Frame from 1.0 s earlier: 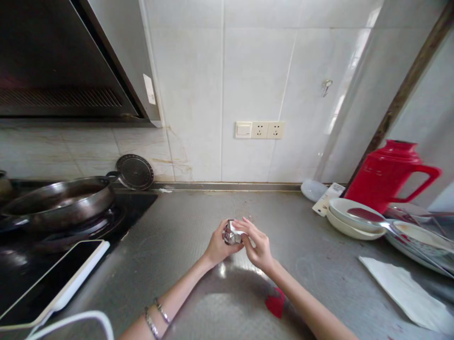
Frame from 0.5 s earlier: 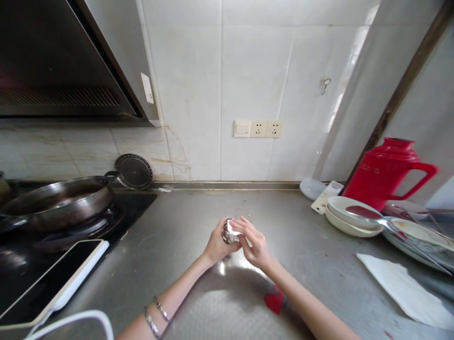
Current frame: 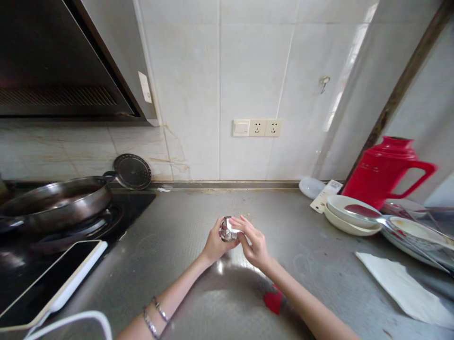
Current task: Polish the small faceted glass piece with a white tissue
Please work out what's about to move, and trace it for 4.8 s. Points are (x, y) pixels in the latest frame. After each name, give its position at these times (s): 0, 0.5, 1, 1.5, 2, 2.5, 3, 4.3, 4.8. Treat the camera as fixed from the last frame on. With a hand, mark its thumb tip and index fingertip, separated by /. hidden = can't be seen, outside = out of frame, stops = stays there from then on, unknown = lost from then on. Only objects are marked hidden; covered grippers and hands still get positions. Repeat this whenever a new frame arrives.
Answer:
small folded white tissue: (232, 227) (237, 225) (231, 227) (234, 222) (228, 231) (231, 226) (235, 221) stops
left hand: (240, 240)/(233, 222) (233, 228)/(228, 217) (237, 234)/(232, 221) (235, 232)/(232, 221) (239, 241)/(232, 224) (238, 241)/(233, 223) (241, 245)/(235, 223) (239, 244)/(229, 214) (239, 248)/(231, 218)
right hand: (240, 234)/(230, 227) (241, 230)/(233, 222) (238, 233)/(228, 226) (240, 228)/(232, 222) (239, 237)/(226, 229) (240, 234)/(228, 226) (240, 225)/(232, 219) (227, 235)/(228, 216) (238, 223)/(233, 218)

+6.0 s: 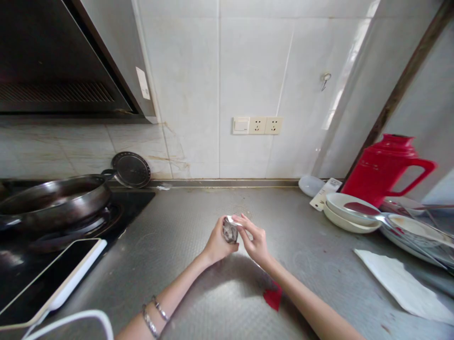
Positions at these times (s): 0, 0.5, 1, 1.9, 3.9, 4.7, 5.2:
small folded white tissue: (233, 221) (233, 221) (234, 218) (233, 221) (223, 236) (232, 212) (236, 214)
left hand: (239, 245)/(233, 220) (237, 246)/(233, 221) (236, 244)/(230, 218) (235, 238)/(226, 215) (237, 245)/(229, 217) (240, 239)/(234, 219) (240, 245)/(229, 211)
right hand: (239, 229)/(231, 221) (239, 228)/(230, 222) (240, 224)/(232, 218) (239, 232)/(229, 224) (236, 240)/(221, 235) (232, 233)/(229, 213) (235, 221)/(231, 218)

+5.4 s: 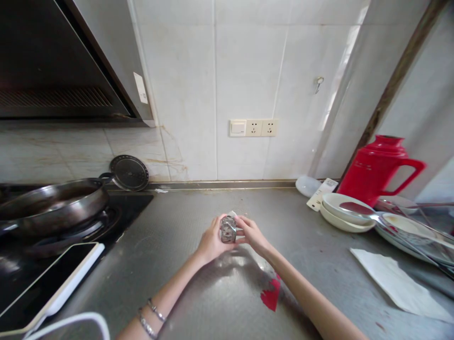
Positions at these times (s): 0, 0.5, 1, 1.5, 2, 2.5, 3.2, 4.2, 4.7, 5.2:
small folded white tissue: (233, 215) (235, 218) (237, 219) (233, 222) (230, 224) (231, 224) (235, 220) (233, 221) (227, 226) (224, 232)
right hand: (235, 218)/(229, 221) (238, 223)/(232, 222) (241, 222)/(234, 218) (239, 226)/(230, 221) (238, 228)/(228, 223) (238, 227)/(229, 222) (239, 224)/(231, 220) (239, 226)/(231, 220) (235, 232)/(225, 224) (234, 238)/(223, 231)

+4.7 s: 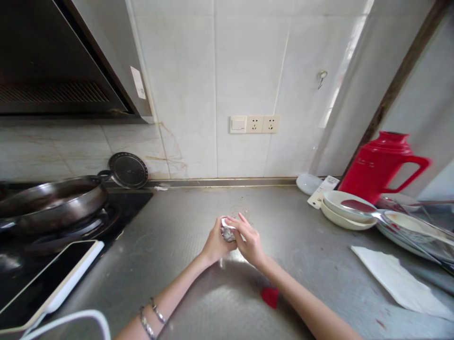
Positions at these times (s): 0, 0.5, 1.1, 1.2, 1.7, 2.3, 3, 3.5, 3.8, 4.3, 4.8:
small folded white tissue: (227, 224) (224, 230) (228, 222) (235, 218) (231, 212) (233, 216) (234, 218) (234, 219) (227, 226) (225, 228) (230, 226)
left hand: (239, 243)/(231, 220) (240, 246)/(232, 220) (240, 245)/(231, 221) (240, 247)/(232, 220) (237, 240)/(223, 210) (235, 247)/(229, 216) (237, 245)/(229, 215) (236, 247)/(230, 216) (235, 244)/(231, 220) stops
right hand: (235, 230)/(225, 222) (234, 236)/(223, 229) (238, 227)/(227, 224) (240, 218)/(233, 221) (232, 228)/(227, 213) (231, 223)/(227, 220) (236, 224)/(230, 216) (239, 224)/(231, 218) (234, 235)/(224, 227) (233, 236)/(223, 229) (236, 231)/(227, 225)

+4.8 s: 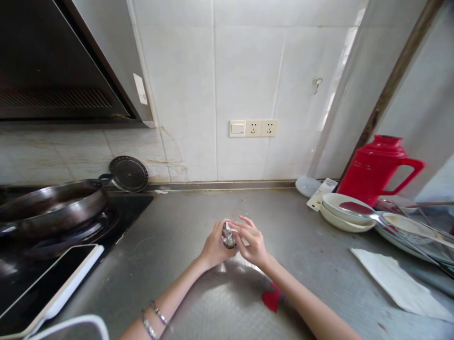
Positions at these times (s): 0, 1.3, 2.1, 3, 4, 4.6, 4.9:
small faceted glass piece: (229, 235) (229, 231) (229, 228) (229, 230) (233, 232) (229, 227) (229, 223)
small folded white tissue: (230, 229) (234, 220) (236, 218) (235, 219) (233, 222) (233, 223) (224, 234)
right hand: (236, 234)/(227, 228) (237, 223)/(232, 223) (240, 223)/(232, 216) (239, 225)/(232, 219) (242, 227)/(231, 221) (243, 232)/(231, 222) (236, 239)/(222, 232)

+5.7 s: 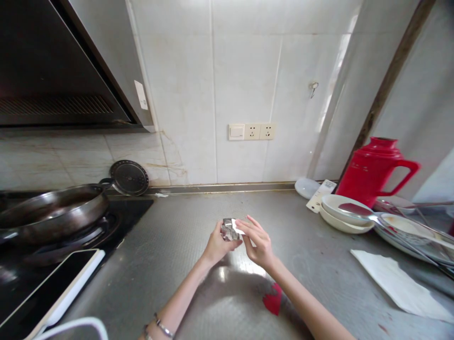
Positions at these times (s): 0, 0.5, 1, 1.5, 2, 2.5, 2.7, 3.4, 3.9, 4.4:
small folded white tissue: (237, 227) (236, 231) (233, 234) (238, 219) (230, 218) (233, 217) (235, 219) (236, 225) stops
left hand: (242, 241)/(233, 226) (242, 239)/(232, 226) (242, 241)/(232, 228) (242, 240)/(234, 229) (238, 234)/(236, 230) (241, 249)/(226, 215) (239, 245)/(227, 218) (242, 245)/(229, 221) stops
right hand: (245, 235)/(234, 227) (243, 238)/(232, 229) (242, 240)/(230, 232) (240, 225)/(233, 218) (229, 246)/(229, 217) (231, 237)/(231, 218) (232, 234)/(230, 219) (241, 231)/(233, 225) stops

